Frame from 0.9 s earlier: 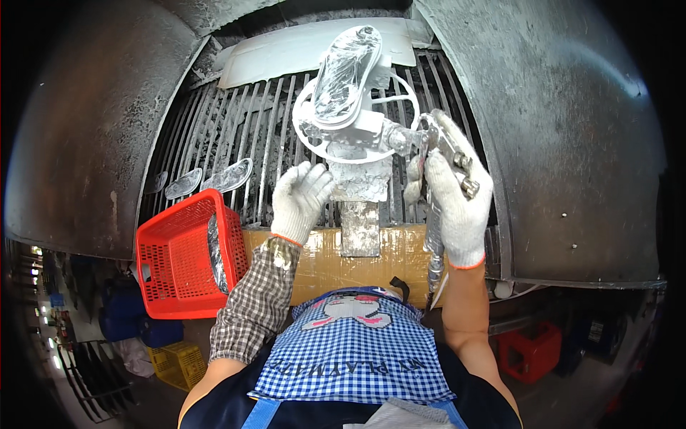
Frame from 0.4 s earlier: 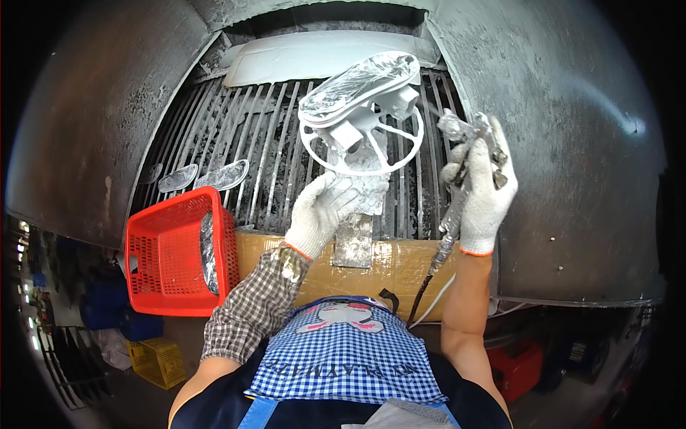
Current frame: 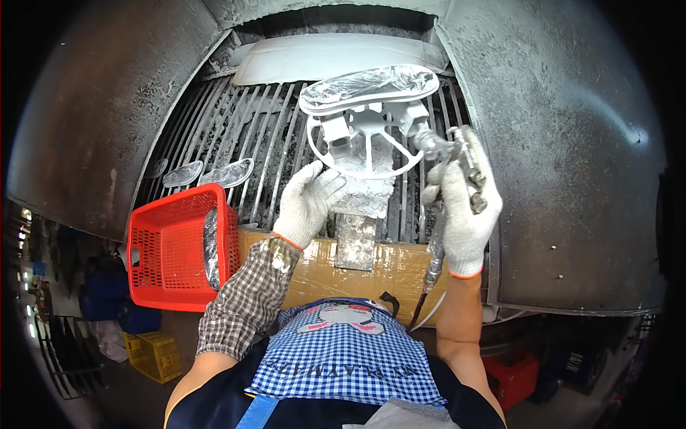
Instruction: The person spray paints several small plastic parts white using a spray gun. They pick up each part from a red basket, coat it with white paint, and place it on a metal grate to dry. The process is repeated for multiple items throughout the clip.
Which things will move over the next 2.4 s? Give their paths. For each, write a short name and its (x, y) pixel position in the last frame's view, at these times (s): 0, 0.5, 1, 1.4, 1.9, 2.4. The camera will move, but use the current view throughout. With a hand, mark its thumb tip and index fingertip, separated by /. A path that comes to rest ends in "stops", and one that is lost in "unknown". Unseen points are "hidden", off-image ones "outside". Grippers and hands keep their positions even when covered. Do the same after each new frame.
metal spray gun: (456, 159) (445, 205) (449, 254) (438, 261) (427, 258) (419, 257)
white shoe sole with shiny masking film: (369, 88) (369, 88) (370, 91) (319, 81) (254, 153) (275, 187)
left hand: (308, 166)/(329, 161) (317, 163)/(326, 159) (379, 89)/(381, 100) (327, 88)/(325, 81) (253, 147)/(250, 145) (272, 186)/(275, 187)
right hand: (448, 168)/(459, 137) (445, 219)/(455, 187) (434, 267)/(458, 239) (425, 272)/(441, 249) (417, 267)/(422, 258) (410, 268)/(413, 261)

